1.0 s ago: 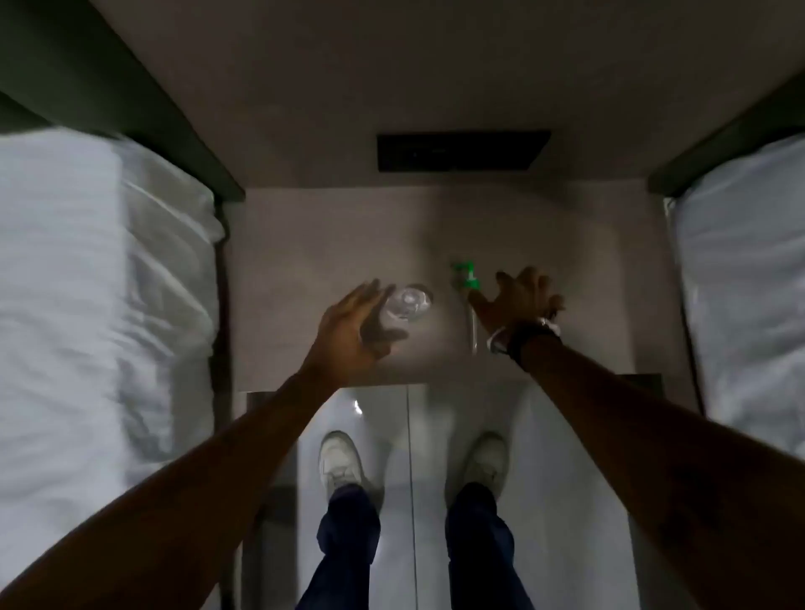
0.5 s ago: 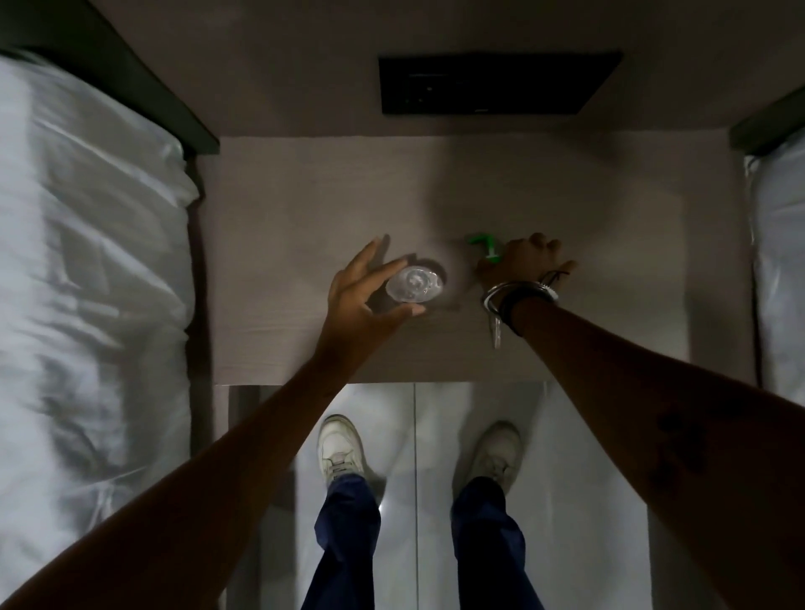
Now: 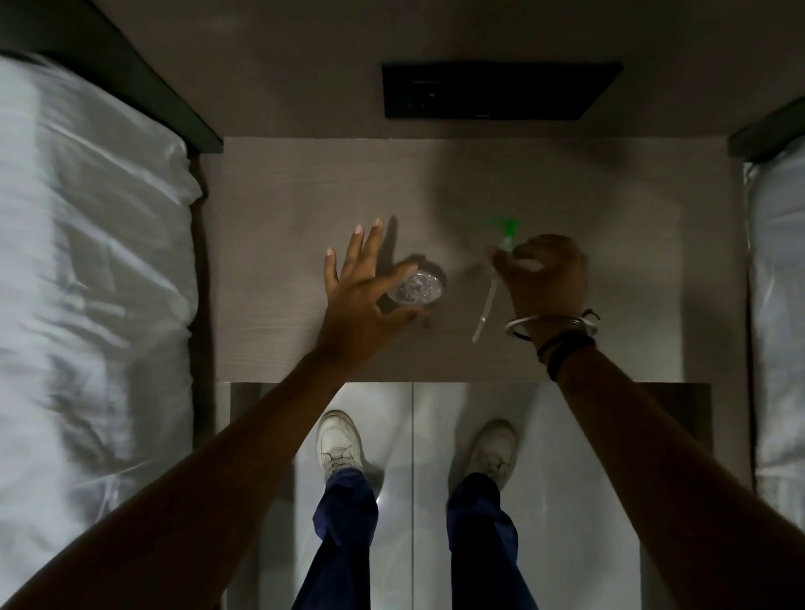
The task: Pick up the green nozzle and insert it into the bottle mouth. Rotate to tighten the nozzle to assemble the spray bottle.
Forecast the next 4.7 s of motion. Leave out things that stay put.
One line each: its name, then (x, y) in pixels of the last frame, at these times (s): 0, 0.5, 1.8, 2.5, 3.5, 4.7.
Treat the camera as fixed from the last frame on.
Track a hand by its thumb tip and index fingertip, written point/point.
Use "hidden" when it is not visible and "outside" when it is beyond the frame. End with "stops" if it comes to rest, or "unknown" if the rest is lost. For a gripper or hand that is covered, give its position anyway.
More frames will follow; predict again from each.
small transparent bottle: (415, 287) (415, 288) (401, 293) (400, 294) (401, 293) (407, 293)
green pump nozzle with tube: (506, 241) (506, 198) (416, 284) (421, 275) (427, 279) (426, 281)
right hand: (492, 249)/(509, 259) (488, 214)/(502, 205) (407, 301)/(429, 266) (404, 300)/(419, 277) (403, 296)/(420, 269) (410, 299)/(421, 277)

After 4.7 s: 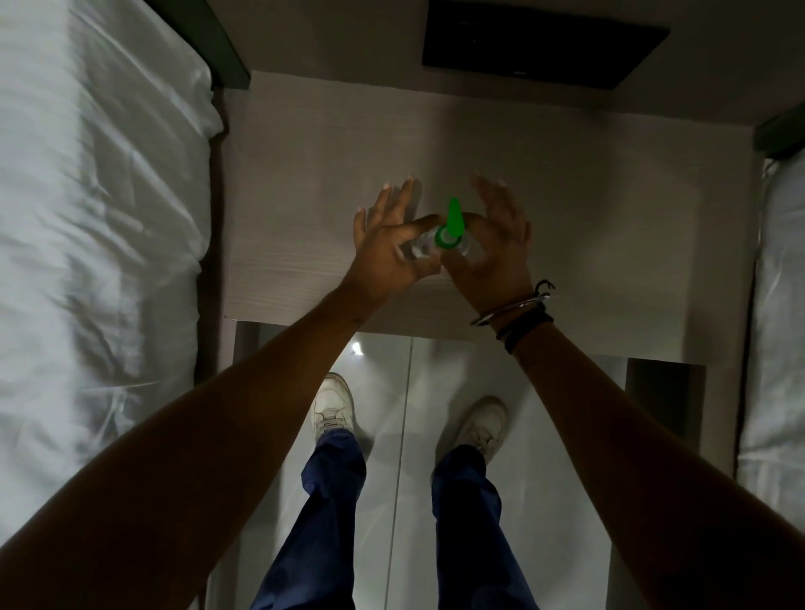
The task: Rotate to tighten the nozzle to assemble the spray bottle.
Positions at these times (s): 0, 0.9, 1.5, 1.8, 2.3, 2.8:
right hand: (434, 244)/(447, 225) (443, 254)/(459, 234) (427, 244)/(461, 238) (439, 250)/(457, 212) (431, 244)/(443, 224) (435, 245)/(451, 228)

